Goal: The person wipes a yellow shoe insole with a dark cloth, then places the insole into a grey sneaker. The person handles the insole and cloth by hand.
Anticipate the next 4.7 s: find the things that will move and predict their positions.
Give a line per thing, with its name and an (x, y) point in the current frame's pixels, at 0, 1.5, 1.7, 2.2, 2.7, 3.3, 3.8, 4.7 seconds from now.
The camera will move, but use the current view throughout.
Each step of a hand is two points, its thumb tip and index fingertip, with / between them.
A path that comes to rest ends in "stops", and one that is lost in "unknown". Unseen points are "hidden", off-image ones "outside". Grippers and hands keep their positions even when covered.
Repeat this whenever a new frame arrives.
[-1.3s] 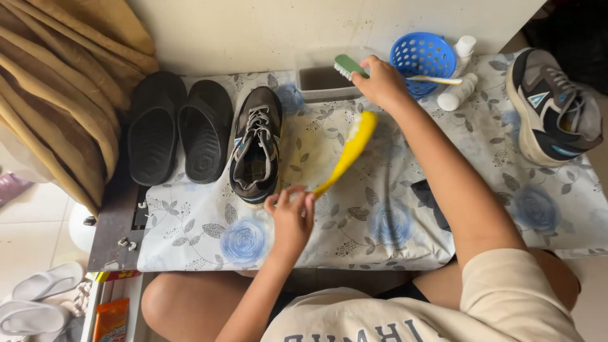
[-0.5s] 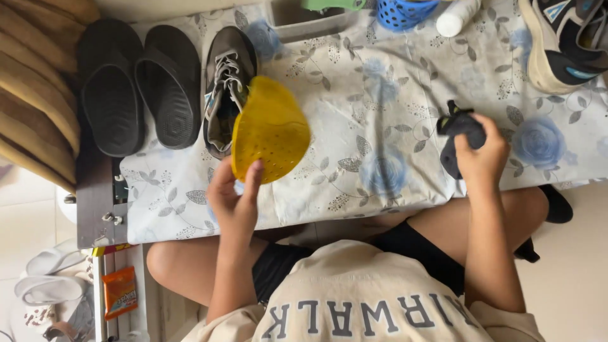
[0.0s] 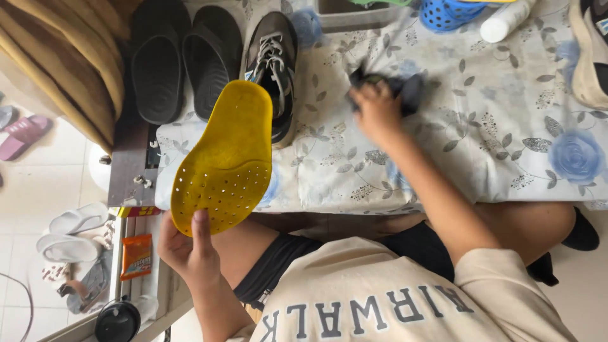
yellow shoe insole: (228, 160) (334, 105) (321, 141) (337, 101) (354, 102) (353, 101) (262, 146) (218, 168)
dark cloth with green underside: (389, 91) (388, 82) (389, 119) (436, 123) (426, 114) (560, 141) (386, 148) (368, 172)
left hand: (198, 211)/(197, 208) (288, 172)/(287, 161) (281, 171)/(287, 169) (298, 151)/(306, 136) (348, 158)/(333, 139) (340, 159)/(326, 138) (215, 186)/(218, 199) (170, 237)/(168, 226)
right hand: (357, 112)/(351, 87) (392, 95)/(366, 80) (392, 135)/(372, 121) (427, 146)/(414, 129) (392, 125)/(394, 107) (561, 147)/(581, 131) (357, 178)/(359, 168) (342, 192)/(349, 191)

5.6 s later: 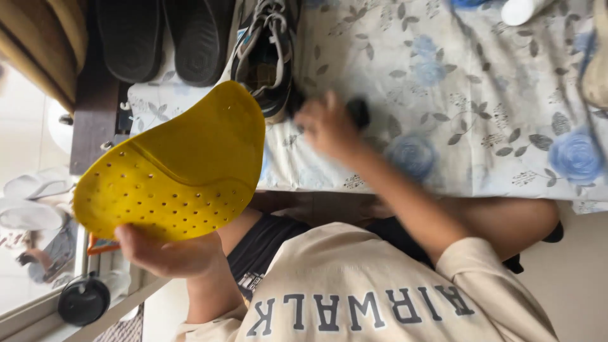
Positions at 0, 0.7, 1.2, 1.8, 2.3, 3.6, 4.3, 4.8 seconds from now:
yellow shoe insole: (179, 169) (403, 118) (392, 128) (403, 114) (426, 74) (396, 125) (401, 119) (376, 93)
dark cloth with green underside: (342, 112) (489, 151) (435, 94) (412, 156) (407, 131) (514, 134) (501, 157) (553, 134)
left hand: (119, 230)/(144, 207) (351, 175)/(385, 161) (359, 195)/(364, 166) (360, 189)/(361, 168) (361, 164)/(356, 146) (374, 191)/(355, 135) (370, 152)/(355, 120) (356, 147)/(337, 111)
right hand: (309, 129)/(296, 117) (533, 142)/(506, 124) (403, 102)/(404, 83) (387, 178)/(384, 169) (450, 118)/(443, 107) (570, 130)/(563, 114) (547, 160)/(542, 152) (569, 140)/outside

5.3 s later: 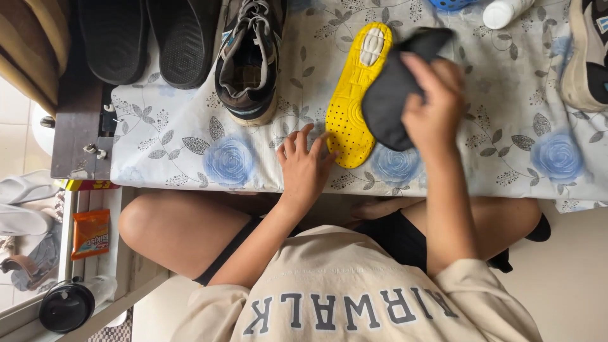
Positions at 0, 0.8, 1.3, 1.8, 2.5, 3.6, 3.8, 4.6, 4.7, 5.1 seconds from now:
yellow shoe insole: (355, 95) (358, 87) (355, 90) (355, 90) (360, 90) (349, 93) (356, 93) (346, 115) (347, 111) (359, 94)
dark cloth with green underside: (399, 93) (372, 146) (413, 105) (372, 155) (392, 127) (393, 76) (389, 119) (380, 58) (371, 72) (394, 119)
left hand: (337, 152)/(328, 135) (334, 173)/(323, 140) (318, 156)/(316, 135) (296, 145)/(295, 128) (345, 162)/(341, 134) (358, 162)/(356, 135) (359, 163)/(352, 138) (360, 167)/(355, 135) (359, 168)/(355, 135) (359, 178)/(362, 150)
right hand: (423, 95)/(407, 56) (359, 179)/(341, 166) (405, 131)/(400, 97) (365, 200)/(339, 187) (369, 160)/(354, 137) (378, 108)/(369, 83) (387, 151)/(369, 135) (359, 80)/(342, 63) (356, 103)/(332, 91) (403, 131)/(387, 123)

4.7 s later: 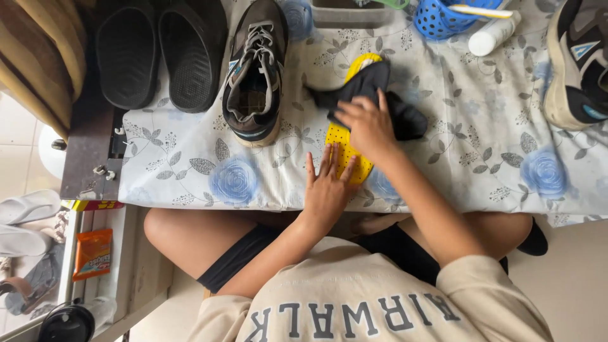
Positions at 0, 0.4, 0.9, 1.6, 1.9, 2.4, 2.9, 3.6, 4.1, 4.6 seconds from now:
yellow shoe insole: (348, 133) (359, 118) (347, 135) (362, 122) (356, 165) (367, 107) (358, 120) (361, 123) (366, 104) (363, 123)
dark cloth with green underside: (369, 97) (392, 140) (377, 82) (392, 164) (402, 102) (354, 119) (380, 135) (373, 198) (354, 127) (368, 197)
left hand: (360, 186)/(356, 155) (361, 196)/(363, 170) (359, 191)/(358, 172) (342, 189)/(347, 146) (342, 186)/(339, 148) (339, 181)/(336, 145) (341, 179)/(339, 135) (325, 142)/(349, 129) (329, 145)/(333, 123) (354, 146)/(350, 134)
right hand: (355, 125)/(333, 114) (401, 152)/(385, 144) (351, 89)/(349, 67) (409, 175)/(390, 165) (464, 104)/(467, 92) (347, 143)/(343, 129) (356, 138)/(390, 118) (367, 220)/(357, 214) (337, 159)/(330, 142) (374, 215)/(364, 216)

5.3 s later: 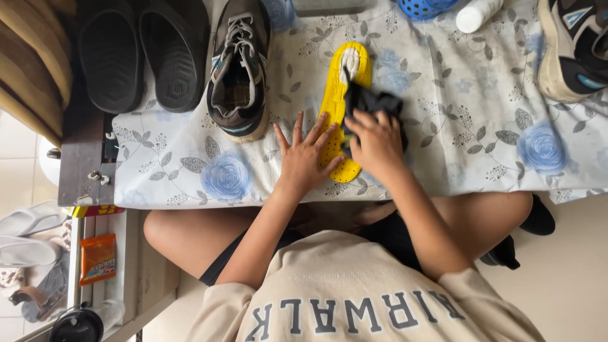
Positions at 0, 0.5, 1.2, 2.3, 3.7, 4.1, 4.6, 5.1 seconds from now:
yellow shoe insole: (338, 106) (345, 114) (333, 105) (341, 114) (343, 115) (334, 117) (339, 109) (343, 90)
dark cloth with green underside: (375, 114) (378, 107) (360, 93) (356, 97) (395, 135) (371, 79) (370, 142) (338, 111)
left hand: (345, 158)/(336, 125) (349, 179)/(325, 112) (349, 175)/(325, 120) (349, 177)/(325, 123) (357, 186)/(347, 140) (351, 190)/(343, 157) (346, 192)/(344, 160) (306, 158)/(290, 124)
right hand: (354, 141)/(346, 123) (394, 109)/(376, 89) (343, 125)/(338, 110) (345, 133)/(330, 121) (396, 130)/(387, 106) (351, 104)/(342, 82) (373, 161)/(354, 153) (327, 138)/(314, 120)

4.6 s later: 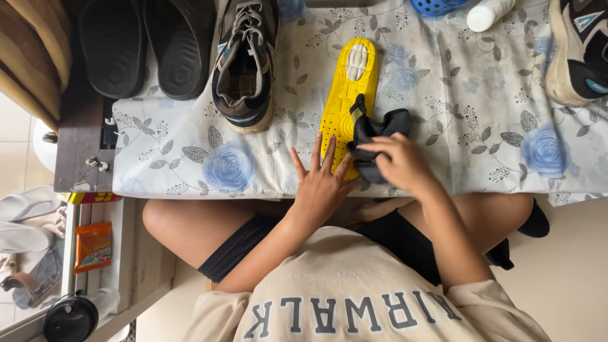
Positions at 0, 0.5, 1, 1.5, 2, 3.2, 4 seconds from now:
yellow shoe insole: (346, 105) (352, 85) (351, 113) (350, 107) (359, 78) (376, 85) (394, 37)
dark cloth with green underside: (378, 139) (346, 106) (374, 184) (458, 158) (454, 164) (456, 162) (392, 99)
left hand: (351, 189)/(350, 156) (313, 152)/(299, 117) (342, 167)/(341, 132) (357, 178)/(360, 152) (334, 103)/(343, 85) (333, 126)/(331, 104) (385, 29)/(381, 10)
right hand: (380, 158)/(361, 149) (333, 133)/(321, 115) (391, 196)/(372, 199) (486, 157)/(468, 142) (480, 165)/(467, 150) (473, 159)/(471, 158) (369, 109)/(369, 79)

